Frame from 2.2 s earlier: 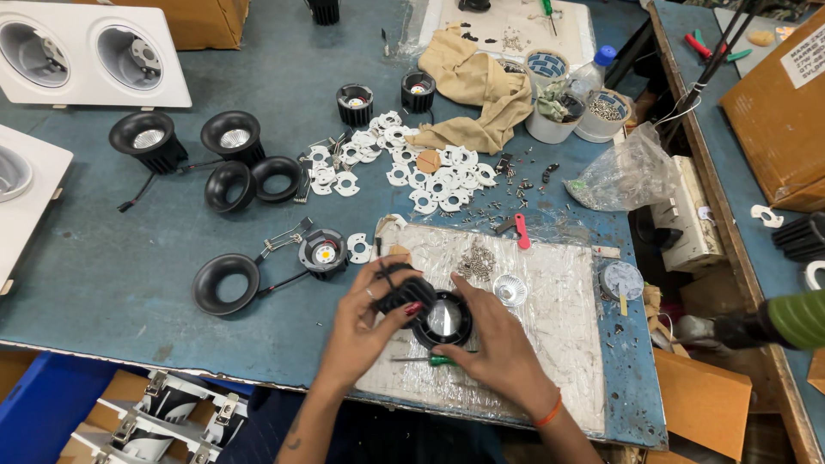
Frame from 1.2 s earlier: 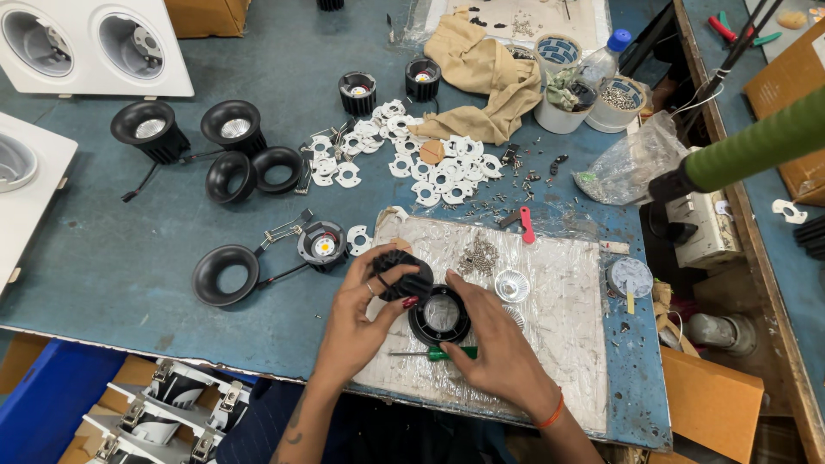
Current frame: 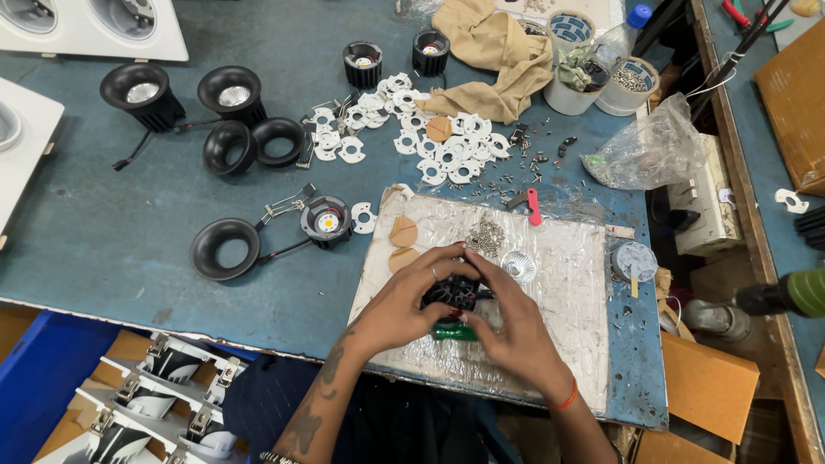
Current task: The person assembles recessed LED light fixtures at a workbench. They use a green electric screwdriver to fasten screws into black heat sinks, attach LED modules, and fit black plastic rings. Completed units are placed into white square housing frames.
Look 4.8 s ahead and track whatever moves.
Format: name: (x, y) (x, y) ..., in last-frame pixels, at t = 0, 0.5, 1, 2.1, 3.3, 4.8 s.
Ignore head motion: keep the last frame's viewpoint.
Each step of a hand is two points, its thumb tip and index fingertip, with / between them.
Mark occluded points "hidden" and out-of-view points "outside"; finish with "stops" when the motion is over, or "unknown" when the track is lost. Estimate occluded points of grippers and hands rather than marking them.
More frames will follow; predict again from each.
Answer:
green electric screwdriver: (797, 294) (797, 294) (797, 294) (797, 294) (793, 317) (585, 305)
left hand: (447, 314)/(471, 275) (437, 329)/(447, 247) (437, 320)/(448, 254) (443, 321)/(463, 265) (450, 332)/(468, 274) (449, 328)/(468, 268)
right hand: (462, 321)/(469, 249) (460, 321)/(464, 257) (461, 323)/(460, 262) (456, 324)/(474, 253) outside/(810, 281) (567, 349)/(520, 281)

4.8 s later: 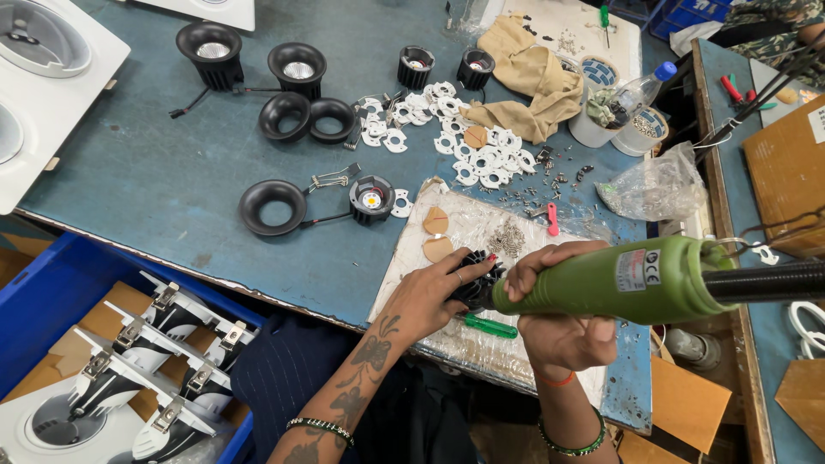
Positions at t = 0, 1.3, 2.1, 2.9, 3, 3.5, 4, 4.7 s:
black finned heat sink with LED module: (476, 277) (476, 277) (473, 281) (462, 286) (462, 288) (458, 266) (454, 282) (460, 300)
black plastic trim ring: hidden hidden (470, 295) (472, 298) (475, 304) (468, 297) (452, 315) (468, 331)
green electric screwdriver: (619, 281) (603, 269) (778, 309) (695, 230) stops
left hand: (465, 313)/(493, 259) (462, 311)/(492, 261) (478, 319)/(484, 244) (457, 318)/(466, 249) (457, 323)/(468, 254) (430, 276)/(449, 258) (437, 278)/(446, 265) (461, 332)/(467, 266)
right hand: (599, 317)/(553, 265) (599, 308)/(532, 263) outside/(710, 285) (487, 333)/(501, 307) (486, 339)/(512, 300) (485, 299)/(505, 262) (481, 311)/(493, 295) (482, 352)/(496, 294)

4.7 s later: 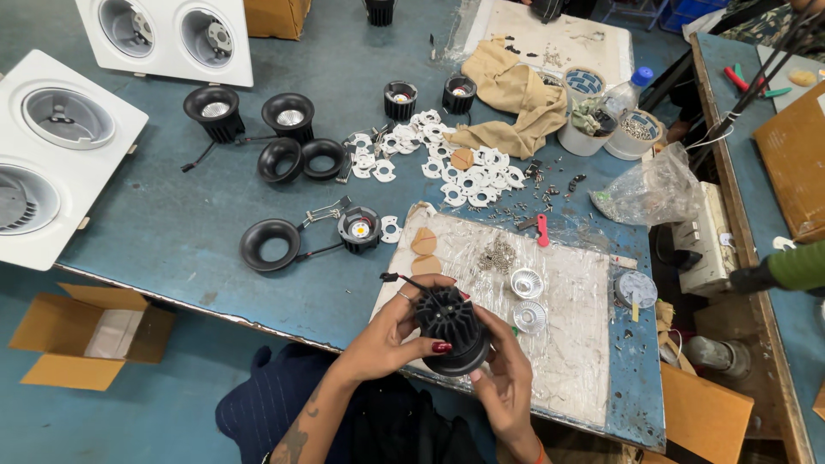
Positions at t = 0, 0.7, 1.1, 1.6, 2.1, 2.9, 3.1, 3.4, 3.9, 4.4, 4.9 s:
black finned heat sink with LED module: (445, 318) (445, 337) (443, 335) (447, 322) (462, 343) (458, 338) (462, 343) (461, 351) (460, 344) (428, 329) (429, 336)
black plastic trim ring: (455, 349) (446, 341) (444, 339) (464, 348) (470, 344) (458, 342) (462, 346) (461, 353) (460, 348) (427, 333) (427, 348)
small green-handled screwdriver: (512, 331) (512, 331) (512, 331) (512, 331) (512, 331) (512, 331) (512, 331) (512, 331) (512, 331) (512, 331) (491, 318)
left hand: (445, 351)/(449, 284) (432, 370)/(459, 313) (431, 369)/(455, 308) (455, 347)/(453, 287) (477, 371)/(453, 297) (462, 381)/(451, 285) (459, 386)/(454, 292) (454, 387)/(455, 305) (453, 379)/(451, 298) (436, 366)/(431, 289) (437, 375)/(430, 302)
right hand: (473, 369)/(482, 309) (470, 372)/(483, 317) (453, 383)/(480, 320) (450, 384)/(495, 305) (462, 382)/(511, 309) (472, 372)/(490, 306) (475, 375)/(491, 307) (479, 374)/(493, 312) (483, 367)/(489, 311) (470, 359)/(477, 308) (488, 326)/(487, 306)

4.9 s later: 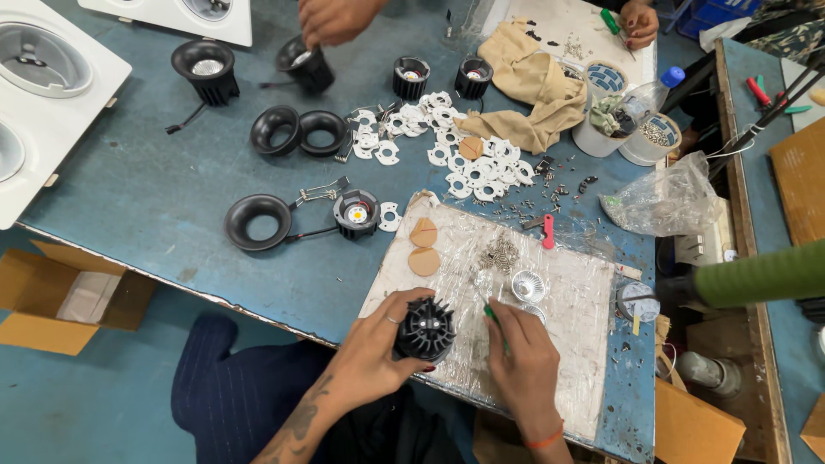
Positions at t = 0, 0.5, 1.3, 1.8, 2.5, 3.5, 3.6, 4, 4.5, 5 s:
black finned heat sink with LED module: (425, 327) (444, 310) (445, 299) (446, 300) (446, 303) (443, 312) stops
black plastic trim ring: (423, 339) (441, 315) hidden hidden (440, 295) (441, 314) stops
small green-handled screwdriver: (491, 313) (468, 296) stops
small metal screw: hidden hidden hidden hidden hidden hidden hidden hidden (589, 317) (660, 287)
left hand: (431, 368)/(430, 291) (444, 343)/(440, 270) (431, 324)/(442, 264) (432, 324)/(442, 268) (436, 327)/(443, 272) (446, 342)/(437, 282) (446, 342)/(438, 283) (448, 343)/(439, 282) (449, 342)/(441, 284) (453, 346)/(439, 291)
right hand: (487, 321)/(488, 301) (462, 340)/(463, 276) (452, 329)/(457, 267) (450, 328)/(458, 267) (461, 326)/(457, 267) (480, 260)/(482, 259) (480, 261)/(482, 261) (479, 267)/(486, 265) (597, 325)/(601, 311) (658, 291)/(679, 270)

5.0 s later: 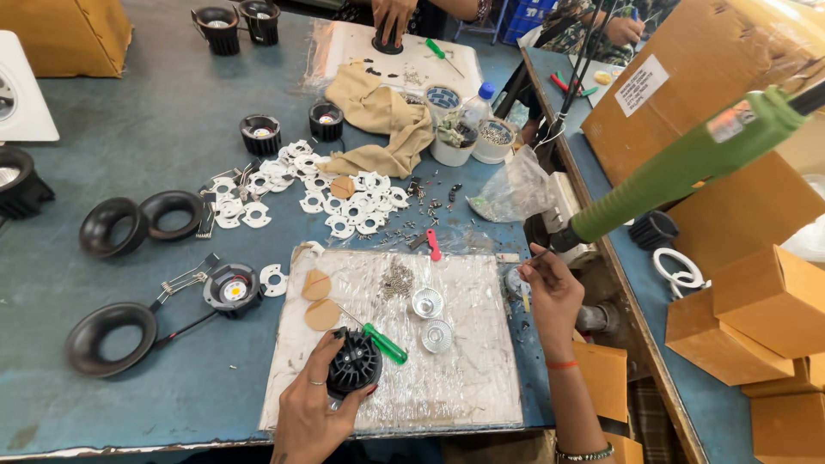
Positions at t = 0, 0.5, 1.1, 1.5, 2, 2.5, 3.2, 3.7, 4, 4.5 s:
green electric screwdriver: (677, 168) (677, 168) (677, 168) (677, 168) (677, 168) (677, 168) (579, 291) (522, 312) stops
small metal screw: (526, 263) (389, 373) (383, 371) (423, 363) (395, 406) (397, 404) (378, 405) stops
left hand: (370, 386)/(338, 338) (362, 376)/(331, 329) (369, 375)/(331, 329) (370, 383)/(328, 323) (388, 429)/(387, 409) (389, 415)/(386, 408) (369, 417)/(367, 406) stops
right hand: (525, 267)/(534, 245) (399, 380)/(396, 369) (392, 373)/(392, 362) (430, 372)/(427, 359) (404, 408)/(407, 374) (476, 376)/(476, 353) (598, 253)/(577, 242) (572, 347)/(471, 315) (559, 353)/(464, 319) (561, 350)/(465, 322)

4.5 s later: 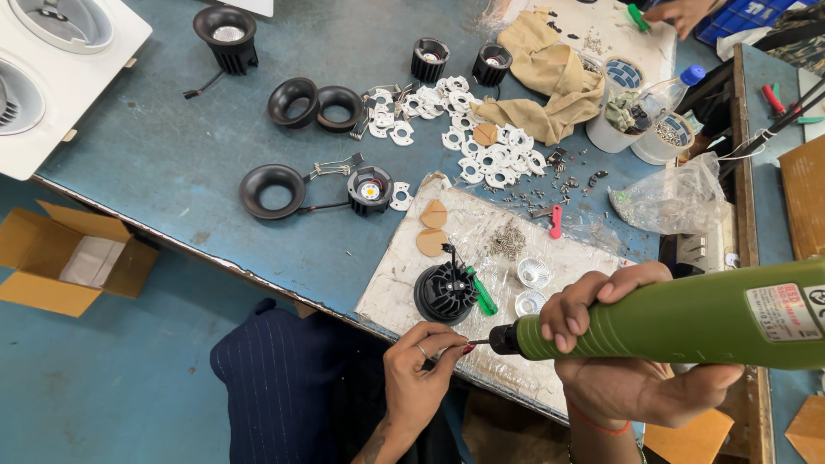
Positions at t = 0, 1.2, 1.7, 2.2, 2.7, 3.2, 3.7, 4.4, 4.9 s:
green electric screwdriver: (683, 320) (669, 316) (661, 326) (652, 337) (653, 343) (656, 347) (650, 342) (700, 348) (658, 323)
small metal screw: (470, 343) (458, 315) hidden hidden hidden hidden hidden hidden hidden
left hand: (460, 346)/(463, 336) (460, 320)/(441, 287) (463, 324)/(449, 289) (455, 323)/(450, 288) (456, 325)/(450, 288) (457, 328)/(450, 288) (467, 335)/(464, 276) (465, 324)/(471, 282) (464, 323)/(469, 284)
right hand: (742, 372)/(609, 305) (689, 363)/(593, 286) (660, 380)/(576, 293) (628, 390)/(553, 297) (625, 393)/(550, 303) (630, 401)/(552, 304) (626, 391)/(551, 300) (690, 411)/(595, 311) (642, 382)/(564, 291)

